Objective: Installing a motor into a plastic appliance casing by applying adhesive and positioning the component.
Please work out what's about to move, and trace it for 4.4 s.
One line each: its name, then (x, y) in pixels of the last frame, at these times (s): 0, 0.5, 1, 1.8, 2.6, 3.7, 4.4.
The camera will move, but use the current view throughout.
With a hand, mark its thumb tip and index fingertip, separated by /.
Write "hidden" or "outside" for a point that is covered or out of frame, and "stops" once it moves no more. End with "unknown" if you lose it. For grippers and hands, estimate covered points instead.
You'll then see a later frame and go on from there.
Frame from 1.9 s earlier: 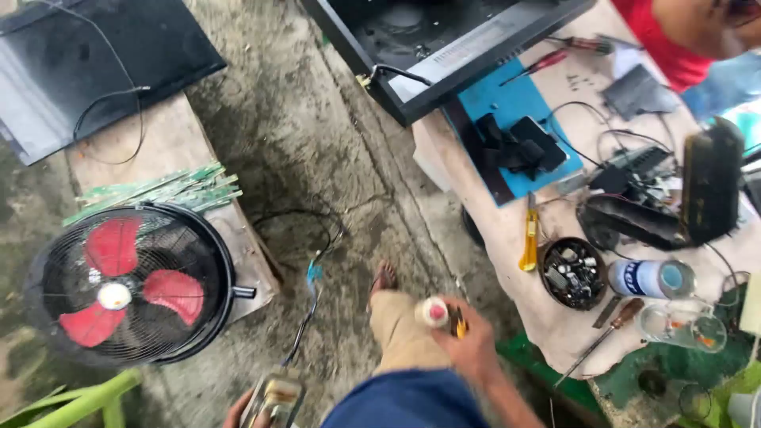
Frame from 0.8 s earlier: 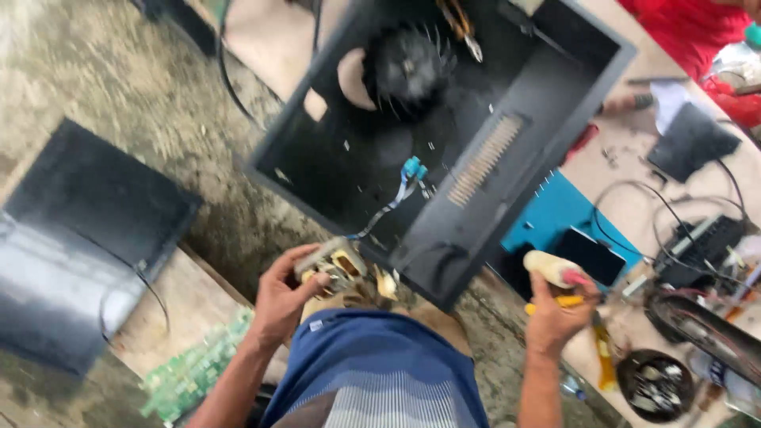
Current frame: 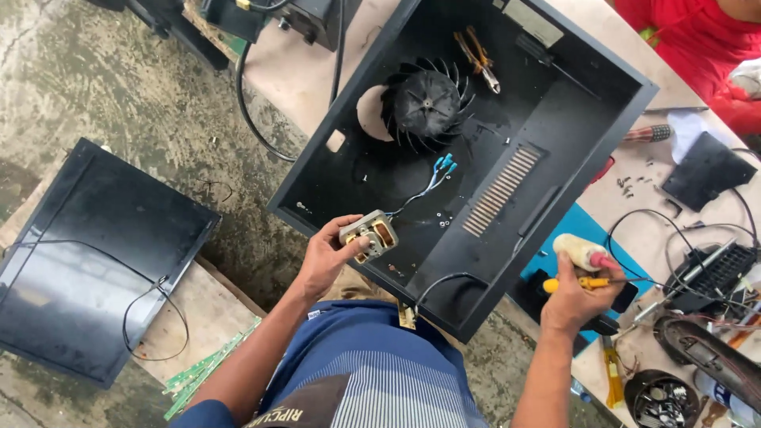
small metal electric motor with wires: (370, 235) (373, 246) (375, 218) (358, 210) (397, 189) (385, 191) (378, 190)
small squeeze bottle with red nozzle: (581, 252) (580, 247) (531, 281) (430, 263) (487, 216) (501, 172) (471, 162)
yellow-handled screwdriver: (589, 283) (588, 272) (542, 316) (435, 288) (480, 231) (458, 198) (458, 198)
left hand: (366, 240)/(362, 220) (369, 251)/(365, 231) (374, 224)/(372, 200) (353, 210)/(353, 189) (394, 184)/(395, 169) (384, 191)/(382, 173) (375, 189)/(372, 170)
right hand: (565, 253)/(599, 261) (563, 248)/(599, 253) (508, 284)/(556, 283) (415, 269)/(437, 255) (465, 214)/(496, 212) (486, 177)/(516, 169) (453, 168)/(483, 154)

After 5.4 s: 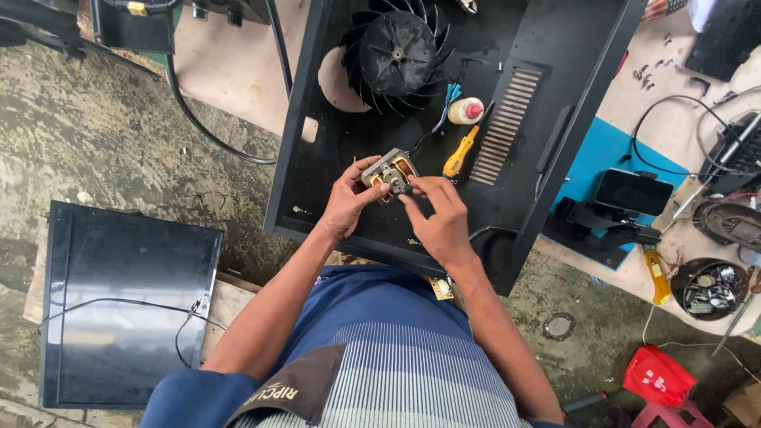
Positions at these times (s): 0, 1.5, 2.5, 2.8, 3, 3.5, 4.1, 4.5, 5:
right hand: (401, 196)/(408, 179) (398, 189)/(403, 173) (394, 192)/(406, 183) (396, 194)/(407, 182) (395, 193)/(409, 183) (391, 191)/(404, 186) (392, 191)/(396, 179) (397, 200)/(395, 173) (398, 192)/(379, 167)

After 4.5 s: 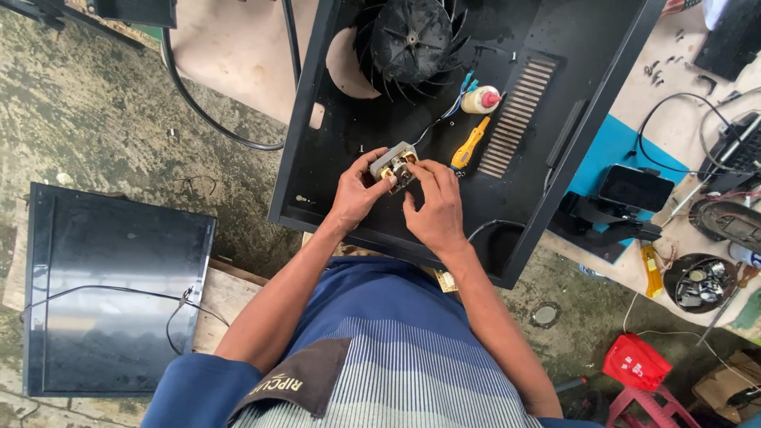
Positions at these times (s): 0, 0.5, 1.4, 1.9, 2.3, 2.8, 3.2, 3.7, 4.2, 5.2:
small squeeze bottle with red nozzle: (480, 101) (480, 101) (480, 101) (480, 101) (480, 101) (480, 101) (480, 101) (482, 99) (484, 160) (455, 221)
left hand: (396, 179)/(386, 149) (394, 179)/(385, 149) (392, 179)/(384, 150) (393, 179)/(385, 152) (392, 178)/(384, 151) (386, 175)/(376, 148) (382, 173)/(371, 146) (377, 172)/(371, 146) (383, 166)/(375, 139) (396, 161)/(398, 135)
right hand: (409, 192)/(409, 164) (408, 183)/(391, 158) (404, 184)/(394, 162) (409, 193)/(397, 161) (410, 196)/(396, 159) (464, 171)/(469, 152) (461, 150)/(488, 138) (467, 111)/(496, 88) (465, 168)/(499, 150) (442, 226)/(473, 213)

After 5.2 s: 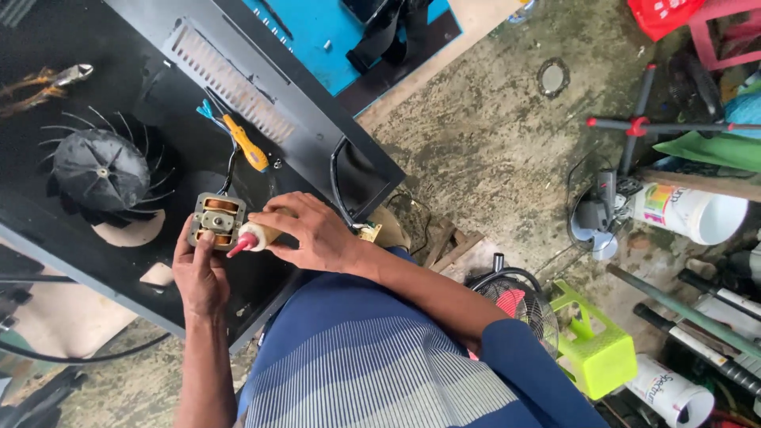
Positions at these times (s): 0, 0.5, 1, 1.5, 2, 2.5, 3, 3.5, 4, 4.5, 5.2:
small metal electric motor with wires: (218, 221) (233, 211) (238, 226) (232, 237) (235, 221) (227, 225) (225, 222) (221, 221) (215, 221) stops
small squeeze bottle with red nozzle: (259, 233) (220, 246) (235, 243) (244, 242) (230, 254) (210, 230) (200, 224) (196, 217) (200, 220) (200, 226) (187, 235)
left hand: (211, 232)/(193, 215) (236, 218)/(206, 209) (236, 236)/(220, 221) (230, 249)/(215, 232) (238, 233)/(215, 221) (228, 233)/(206, 223) (235, 227)/(203, 218) (239, 226)/(202, 217) (222, 225)/(192, 217) (213, 225)/(189, 216) (220, 218)/(191, 212)
right hand: (266, 242)/(252, 219) (253, 241)/(230, 222) (270, 225)/(232, 208) (272, 225)/(244, 201) (265, 221)/(236, 206) (261, 204)/(229, 189) (254, 197)/(223, 185) (252, 186)/(221, 176) (261, 188)/(227, 178) (262, 195)/(234, 181) (257, 192)/(225, 188)

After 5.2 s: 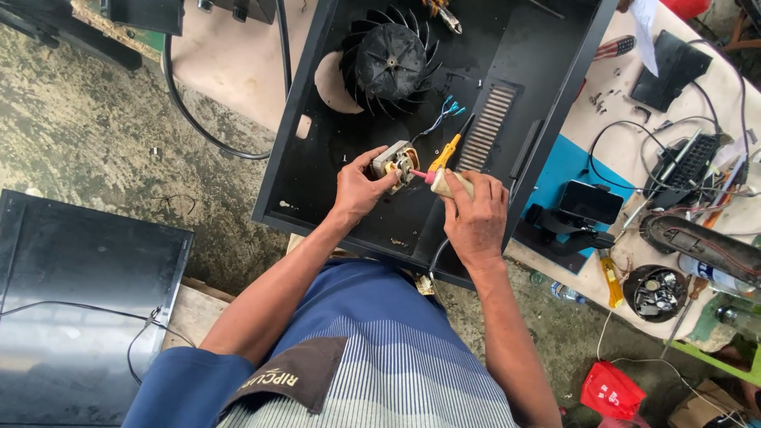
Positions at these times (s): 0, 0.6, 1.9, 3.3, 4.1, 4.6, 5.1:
small squeeze bottle with red nozzle: (448, 183) (451, 182) (462, 182) (565, 162) stops
left hand: (401, 173)/(387, 146) (402, 176)/(388, 149) (393, 174)/(382, 151) (383, 172)/(383, 156) (381, 171)/(373, 150) (397, 175)/(389, 155) (399, 179)/(391, 156)
right hand: (446, 195)/(448, 174) (453, 192)/(447, 176) (455, 194)/(470, 168) (259, 259)/(101, 248) (408, 151)/(405, 124) (414, 187)/(423, 172) (412, 186)/(420, 175)

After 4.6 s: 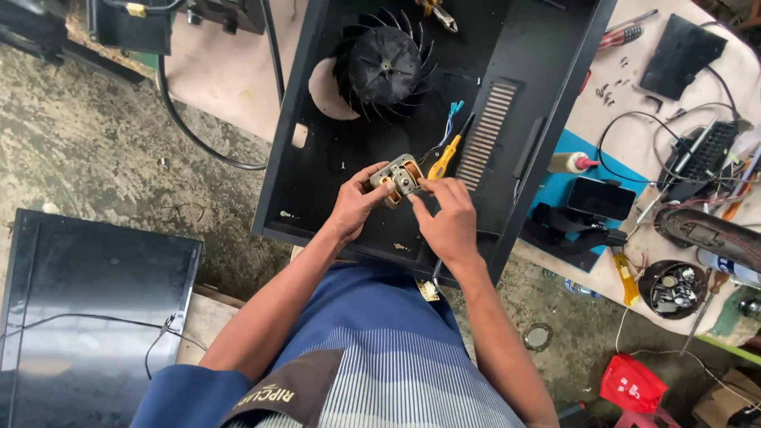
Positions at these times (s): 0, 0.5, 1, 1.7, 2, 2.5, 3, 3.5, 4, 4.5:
right hand: (412, 197)/(420, 182) (410, 196)/(417, 185) (415, 196)/(418, 184) (426, 185)/(424, 176) (412, 189)/(410, 186) (406, 193)/(408, 192) (403, 195)/(407, 193) (406, 193)/(410, 193) (398, 192)/(404, 195) (391, 188)/(396, 189)

